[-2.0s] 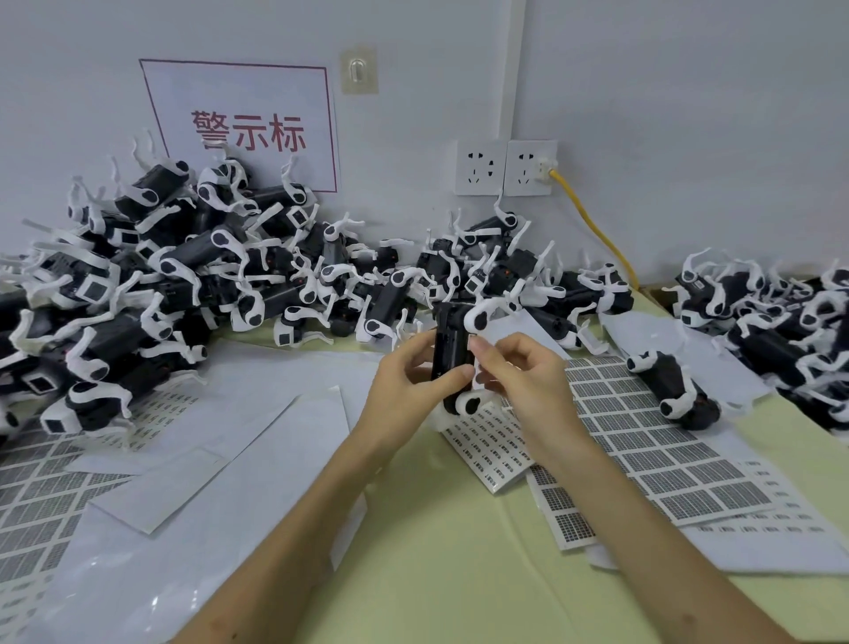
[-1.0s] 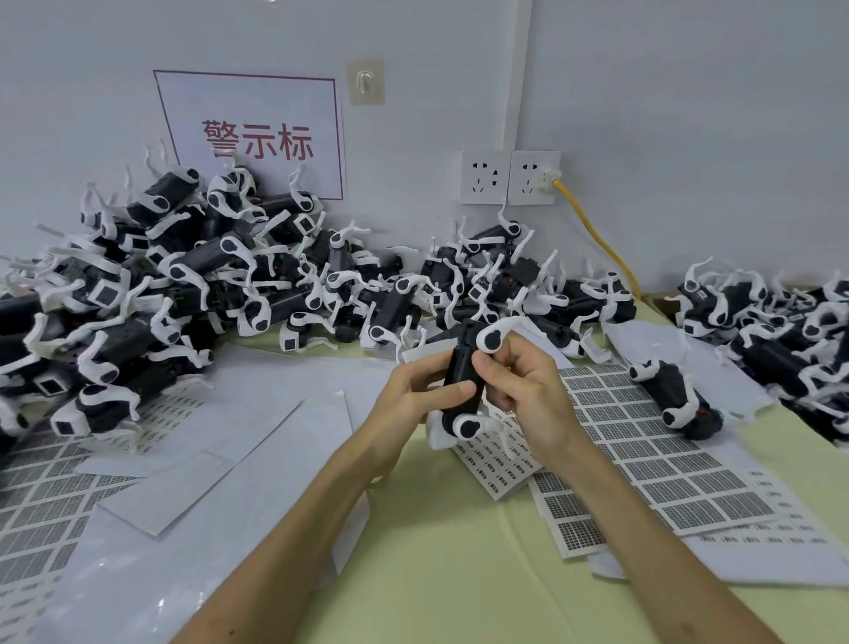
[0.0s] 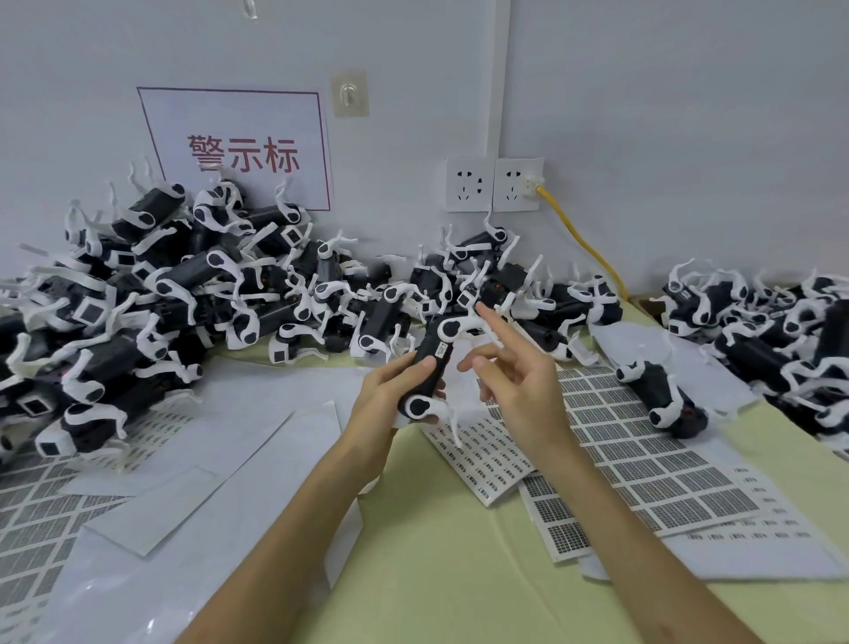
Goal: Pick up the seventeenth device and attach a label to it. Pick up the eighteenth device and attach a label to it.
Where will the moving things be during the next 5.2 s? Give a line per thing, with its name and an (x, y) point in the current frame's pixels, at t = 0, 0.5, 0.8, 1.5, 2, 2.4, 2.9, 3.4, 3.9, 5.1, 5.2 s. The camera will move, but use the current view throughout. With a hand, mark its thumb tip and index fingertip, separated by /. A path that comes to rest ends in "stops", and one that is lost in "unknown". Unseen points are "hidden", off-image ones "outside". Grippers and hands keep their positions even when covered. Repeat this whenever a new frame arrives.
black and white robot dog toy: (432, 365) (437, 402) (468, 371) hidden hidden hidden hidden hidden hidden hidden hidden
black and white robot dog toy: hidden hidden hidden hidden hidden hidden hidden hidden (359, 365) (413, 403) (413, 401)
small white sheet of labels: (475, 445) (475, 445) (475, 445) (476, 439) (446, 436) (441, 433) (444, 434) (446, 435) (453, 437) (499, 451) (499, 451)
left hand: (434, 360)/(438, 364) (397, 339)/(449, 390) (381, 333)/(444, 366) (409, 373)/(423, 383) (394, 333)/(391, 315) (253, 293)/(196, 230) (254, 317)/(241, 262) (278, 321)/(229, 265) (392, 318)/(394, 342) (440, 348)/(452, 357) (435, 340)/(457, 350)
right hand: (479, 358)/(480, 304) (497, 372)/(473, 337) (507, 350)/(495, 354) (473, 391)/(463, 366) (434, 431)/(429, 400) (436, 430)/(427, 397) (434, 430)/(426, 395) (434, 433)/(429, 396) (436, 421)/(456, 368) (459, 361)/(462, 346) (457, 361)/(459, 345)

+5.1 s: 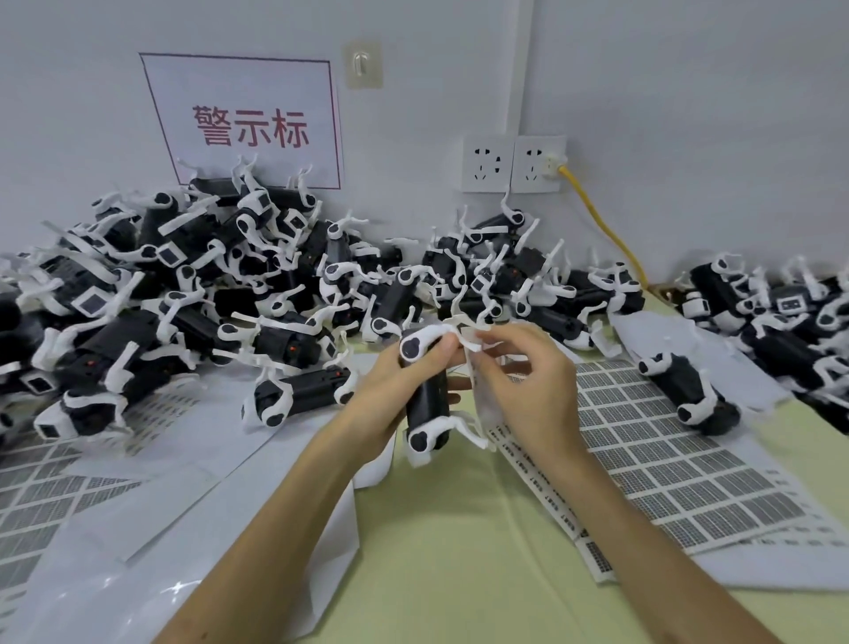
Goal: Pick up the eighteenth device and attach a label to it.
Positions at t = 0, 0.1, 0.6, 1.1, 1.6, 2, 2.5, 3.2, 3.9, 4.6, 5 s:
black and white robot dog toy: (427, 392) (428, 389) (430, 392) (431, 396) (433, 399) (430, 392) (413, 377) (426, 390) (428, 390) (447, 383) (454, 386)
left hand: (458, 334)/(469, 344) (454, 326)/(475, 337) (445, 322)/(484, 340) (459, 322)/(482, 347) (457, 328)/(488, 346) (444, 323)/(483, 343) (429, 317)/(451, 330) (451, 322)/(463, 334) (444, 330)/(458, 348) (418, 325)/(473, 340) (426, 327)/(472, 336)
right hand: (476, 349)/(479, 333) (474, 349)/(476, 332) (478, 344)/(483, 329) (480, 346)/(487, 337) (479, 349)/(485, 340) (481, 349)/(481, 347) (497, 354)/(490, 346) (493, 345)/(493, 340) (470, 362)/(472, 368) (464, 364)/(460, 368) (464, 362)/(460, 369)

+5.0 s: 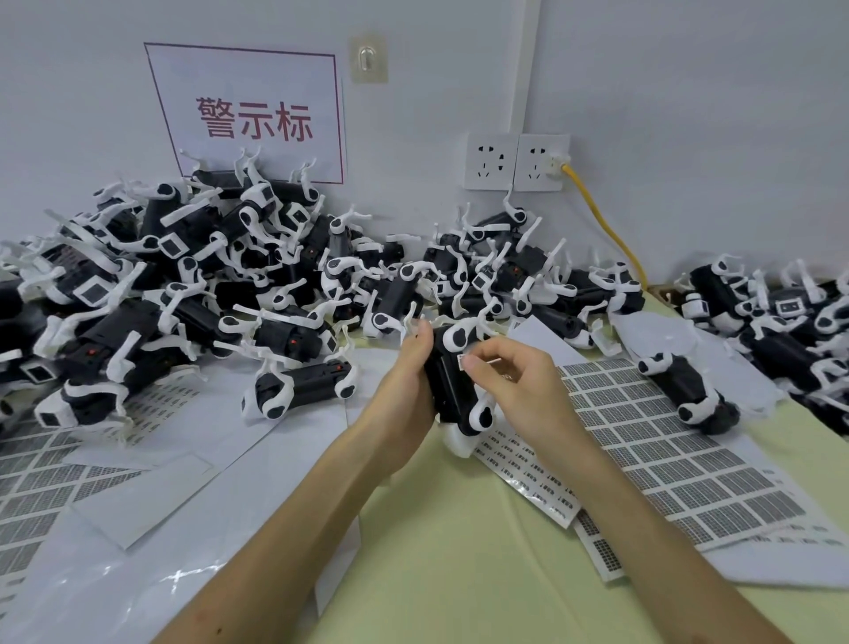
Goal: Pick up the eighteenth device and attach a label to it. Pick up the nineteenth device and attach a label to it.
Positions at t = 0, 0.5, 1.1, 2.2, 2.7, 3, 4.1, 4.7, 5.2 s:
black and white robot dog toy: (455, 381) (454, 381) (453, 382) (434, 381) (429, 412) (474, 363) hidden hidden hidden
black and white robot dog toy: (302, 385) (302, 385) (302, 385) (302, 385) (302, 385) (302, 385) (409, 334) (460, 347) (434, 335)
left hand: (428, 322)/(473, 332) (434, 320)/(470, 332) (433, 322)/(463, 329) (427, 310)/(463, 360) (465, 334)/(505, 371) (418, 322)/(445, 348) (363, 287)/(373, 311) (411, 324)/(406, 330) (447, 360)/(426, 333)
right hand: (465, 357)/(461, 364) (463, 355)/(461, 363) (463, 360)/(480, 380) (489, 348)/(485, 344) (471, 383)/(453, 340) (523, 338)/(517, 326) (517, 331)/(501, 331) (497, 328)/(489, 356) (492, 329)/(467, 344)

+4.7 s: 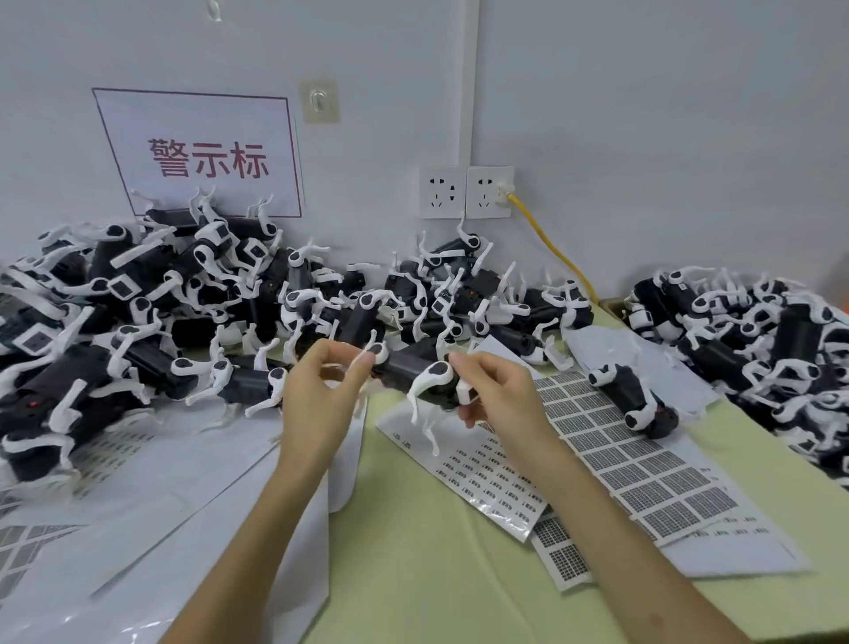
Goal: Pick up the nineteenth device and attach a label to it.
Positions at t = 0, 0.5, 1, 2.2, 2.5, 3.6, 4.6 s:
black and white robot dog toy: (414, 373) (390, 363) (339, 363) (385, 379) (384, 378) (369, 372) (385, 375)
left hand: (369, 354)/(364, 359) (406, 386)/(384, 360) (368, 341)/(381, 358) (390, 353)/(429, 365) (387, 351)/(425, 362) (374, 348)/(411, 360) (399, 361)/(436, 369)
right hand: (451, 353)/(445, 379) (445, 354)/(423, 369) (423, 439)/(424, 382) (430, 394)/(432, 384) (431, 396)/(440, 394) (433, 391)/(437, 391) (449, 375)/(446, 371)

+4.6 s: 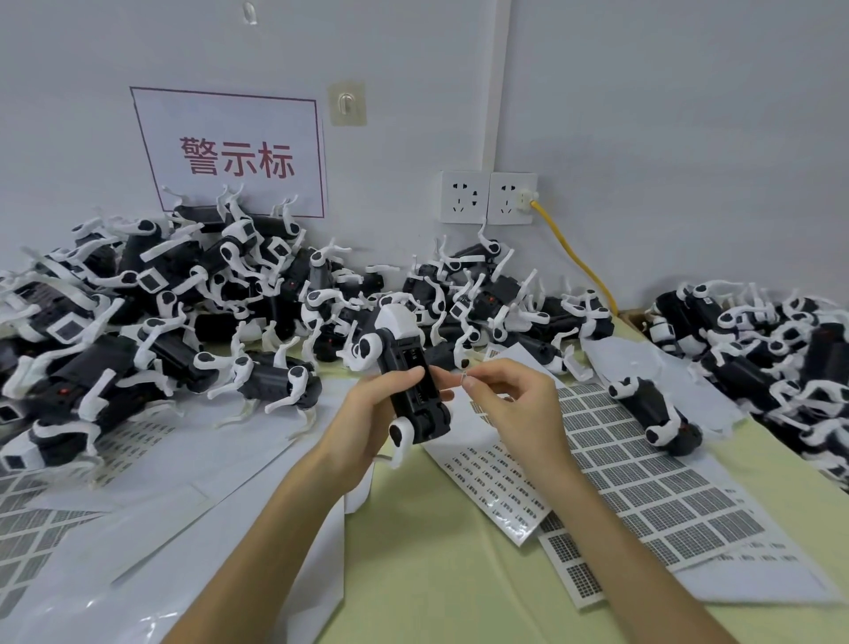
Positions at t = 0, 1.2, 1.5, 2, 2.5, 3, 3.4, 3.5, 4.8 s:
black and white robot dog toy: (409, 378) (427, 350) (480, 346) (430, 385) (431, 380) (434, 384) (433, 385) (432, 385) (452, 389)
left hand: (421, 365)/(457, 374) (443, 395)/(447, 379) (380, 359)/(396, 364) (444, 381)/(453, 392) (442, 390)/(451, 377) (454, 402)/(444, 370) (457, 405)/(440, 367) (460, 407)/(439, 368) (463, 401)/(476, 374)
right hand: (468, 380)/(466, 377) (471, 367)/(496, 335) (527, 341)/(523, 337) (497, 347)/(490, 341) (459, 375)/(452, 380) (462, 372)/(456, 383) (457, 377)/(455, 385) (458, 376)/(455, 387) (461, 364)/(450, 387)

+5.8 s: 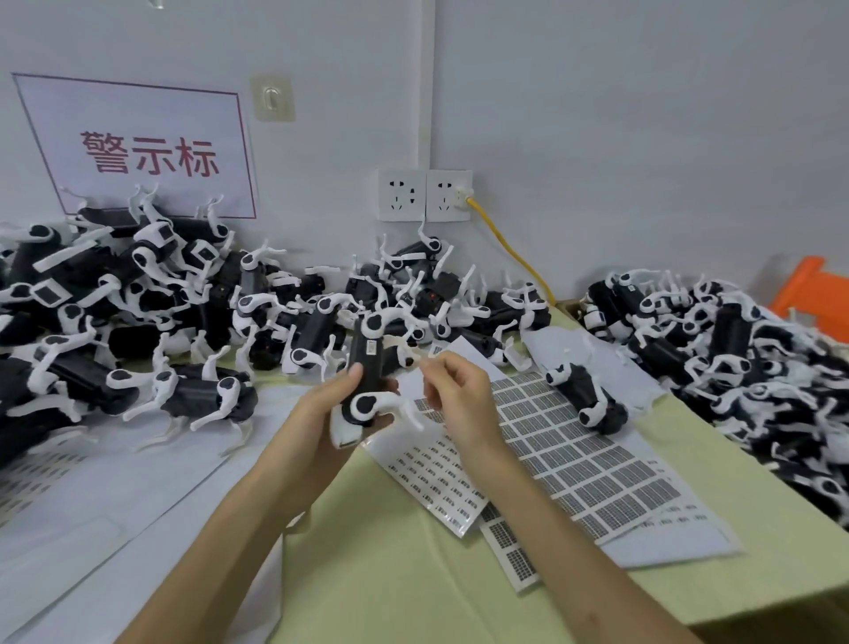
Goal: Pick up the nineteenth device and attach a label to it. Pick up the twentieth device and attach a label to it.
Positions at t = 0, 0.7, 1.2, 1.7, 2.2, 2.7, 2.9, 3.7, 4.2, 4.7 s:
black and white robot dog toy: (367, 369) (453, 339) hidden hidden hidden hidden hidden hidden hidden hidden
black and white robot dog toy: (196, 398) (196, 398) (196, 398) (196, 398) (202, 391) (333, 356) (384, 382) (346, 369) (298, 370) (325, 372)
left hand: (365, 369)/(399, 370) (313, 367)/(354, 383) (311, 375)/(323, 361) (341, 390)/(315, 342) (241, 387)/(240, 376) (354, 370)/(353, 350) (401, 409)/(409, 356) (369, 367)/(380, 372) (316, 350)/(326, 384) (328, 354)/(366, 384)
right hand: (420, 363)/(425, 390) (489, 332)/(477, 336) (478, 349)/(468, 337) (396, 431)/(398, 399) (396, 436)/(396, 406) (404, 365)/(390, 356) (389, 382)/(385, 359) (367, 412)/(366, 353) (379, 461)/(402, 387) (423, 394)/(413, 370)

